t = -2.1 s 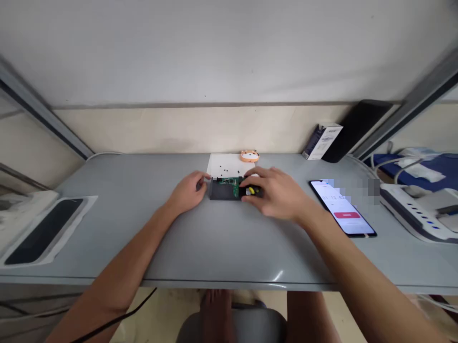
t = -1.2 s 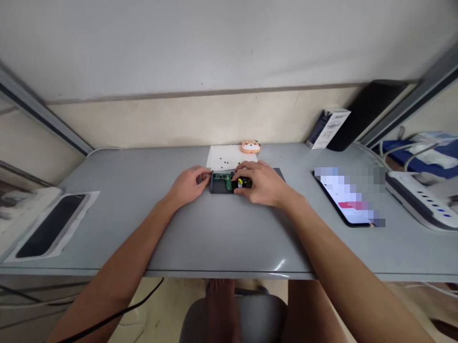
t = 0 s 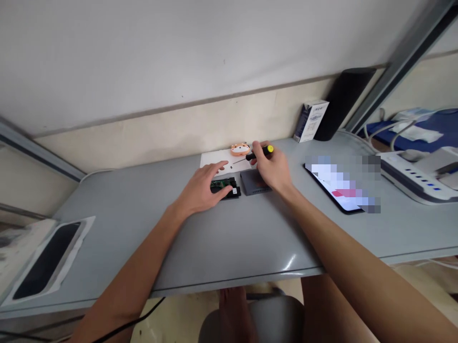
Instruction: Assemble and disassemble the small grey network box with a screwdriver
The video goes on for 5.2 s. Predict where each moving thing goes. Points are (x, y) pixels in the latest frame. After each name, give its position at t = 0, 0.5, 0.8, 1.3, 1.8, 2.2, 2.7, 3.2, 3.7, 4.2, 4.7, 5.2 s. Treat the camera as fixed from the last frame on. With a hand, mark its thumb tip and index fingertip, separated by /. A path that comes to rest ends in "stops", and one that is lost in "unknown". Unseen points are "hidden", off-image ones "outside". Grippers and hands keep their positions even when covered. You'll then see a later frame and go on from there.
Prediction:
black and yellow screwdriver: (254, 155) (253, 157) (254, 155) (255, 154) (253, 154) (252, 154) (252, 159) (249, 163) (251, 162) (249, 157) (245, 162) (247, 162)
left hand: (228, 188)/(226, 165) (230, 196)/(228, 170) (231, 197)/(229, 170) (229, 196)/(225, 171) (230, 196)/(229, 176) (215, 182)/(223, 173) (215, 181)/(218, 175) (216, 179)/(218, 183) (220, 181)/(223, 184) (234, 195)/(227, 175) (229, 195)/(229, 177) (229, 196)/(230, 179)
right hand: (251, 140)/(250, 154) (252, 142)/(250, 157) (256, 137)/(253, 154) (258, 137)/(254, 152) (253, 138)/(252, 153) (252, 140)/(253, 153) (256, 141)/(255, 157) (253, 144)/(252, 162) (253, 143)/(253, 163) (251, 146)/(252, 152) (245, 153)/(248, 157) (248, 150)/(249, 157)

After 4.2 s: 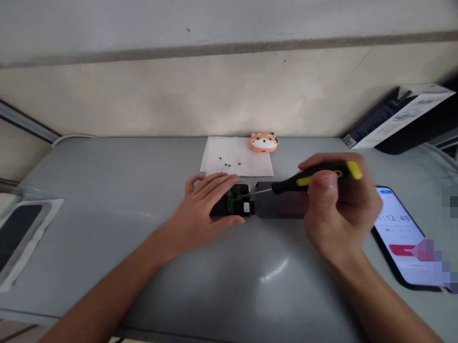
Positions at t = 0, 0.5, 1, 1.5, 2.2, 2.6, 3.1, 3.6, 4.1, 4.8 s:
black and yellow screwdriver: (293, 183) (281, 184) (283, 181) (282, 182) (281, 186) (277, 192) (276, 191) (274, 191) (277, 184) (281, 182)
left hand: (244, 216)/(240, 181) (236, 210)/(241, 184) (236, 210)/(241, 187) (235, 210)/(242, 189) (236, 210)/(240, 192) (238, 213)/(236, 198) (239, 214)/(237, 201) (239, 214)/(239, 194) stops
right hand: (310, 169)/(300, 173) (285, 169)/(286, 176) (291, 164)/(285, 171) (294, 163)/(288, 172) (288, 170)/(287, 178) (278, 181)/(279, 185) (275, 180)/(280, 184) (273, 181)/(276, 185) (288, 167)/(283, 177) (292, 161)/(285, 172)

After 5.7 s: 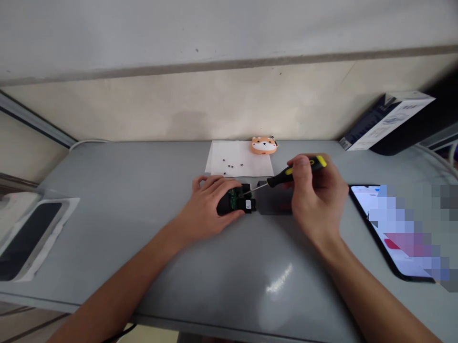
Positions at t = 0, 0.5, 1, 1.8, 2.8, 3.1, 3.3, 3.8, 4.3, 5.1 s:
black and yellow screwdriver: (282, 176) (285, 175) (288, 176) (279, 183) (278, 184) (277, 185) (276, 185) (276, 185) (274, 186) (263, 162)
left hand: (240, 210)/(243, 189) (234, 195)/(234, 199) (236, 195)/(234, 201) (241, 207)/(241, 181) (241, 206)/(245, 187) (241, 207)/(239, 195) (241, 207)/(238, 199) stops
right hand: (296, 155)/(289, 169) (301, 147)/(292, 166) (306, 149)/(295, 166) (287, 168)/(288, 175) (281, 171)/(284, 179) (280, 173)/(283, 179) (279, 174)/(282, 179) (276, 175)/(279, 179) (275, 174)/(280, 180) (242, 153)/(256, 161)

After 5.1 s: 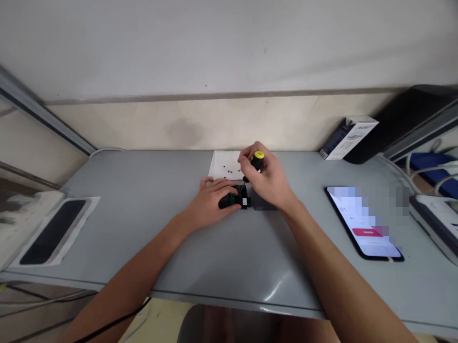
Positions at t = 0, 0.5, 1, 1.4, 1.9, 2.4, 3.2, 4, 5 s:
black and yellow screwdriver: (254, 165) (255, 171) (258, 175) (257, 170) (256, 172) (257, 172) (263, 168) (260, 165) (266, 157)
right hand: (239, 158)/(249, 164) (271, 142)/(260, 153) (266, 147)/(263, 159) (272, 144)/(261, 150) (268, 145)/(260, 154) (264, 149)/(262, 157) (282, 137)/(262, 153) (280, 138)/(256, 149) (280, 143)/(275, 148)

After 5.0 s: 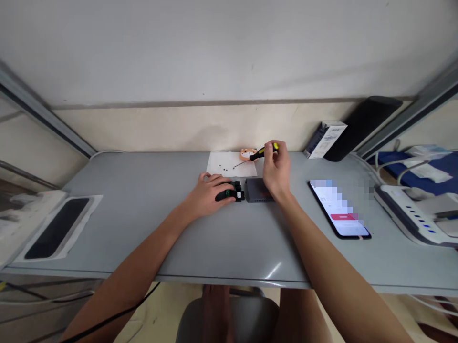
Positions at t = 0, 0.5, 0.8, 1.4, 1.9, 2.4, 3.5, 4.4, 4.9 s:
black and yellow screwdriver: (256, 155) (252, 157) (247, 160) (245, 160) (242, 166) (236, 168) (233, 168) (229, 167) (229, 164)
left hand: (234, 198)/(233, 194) (218, 177)/(219, 173) (219, 177)/(219, 179) (218, 177)/(218, 175) (208, 178)/(216, 181) (211, 182)/(220, 185) stops
right hand: (267, 142)/(264, 147) (268, 140)/(261, 149) (261, 143)/(255, 153) (261, 142)/(255, 153) (251, 148)/(249, 156) (240, 153)/(239, 158) (242, 138)/(245, 159) (231, 142)/(239, 154) (235, 137)/(232, 153)

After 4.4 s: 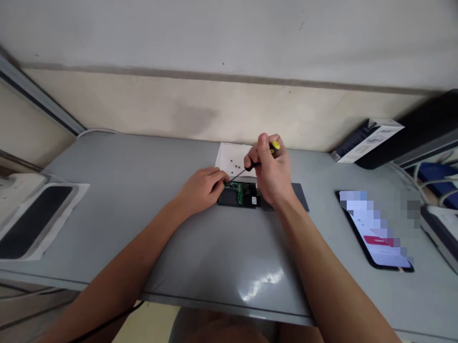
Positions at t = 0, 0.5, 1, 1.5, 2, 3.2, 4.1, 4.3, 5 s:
black and yellow screwdriver: (252, 166) (253, 162) (296, 202) (275, 205) (312, 147) (278, 166) (283, 171) (282, 173) (278, 175)
network box base with green circuit board: (238, 194) (237, 194) (239, 192) (238, 194) hidden (252, 198) stops
grey network box cover: (293, 196) (293, 196) (281, 194) (262, 198) (257, 197) (255, 188) stops
left hand: (221, 180)/(229, 184) (220, 181)/(229, 185) (222, 205)/(229, 173) (233, 209)/(238, 178) (238, 217)/(245, 182) (239, 184)/(227, 200) (227, 186)/(235, 182) (232, 192)/(238, 187) (234, 195)/(230, 192)
right hand: (263, 132)/(264, 149) (271, 126)/(257, 148) (285, 211)/(271, 182) (260, 212)/(248, 184) (360, 112)/(311, 131) (305, 143)/(278, 163) (304, 144)/(289, 168) (301, 145)/(287, 170) (294, 146)/(281, 170)

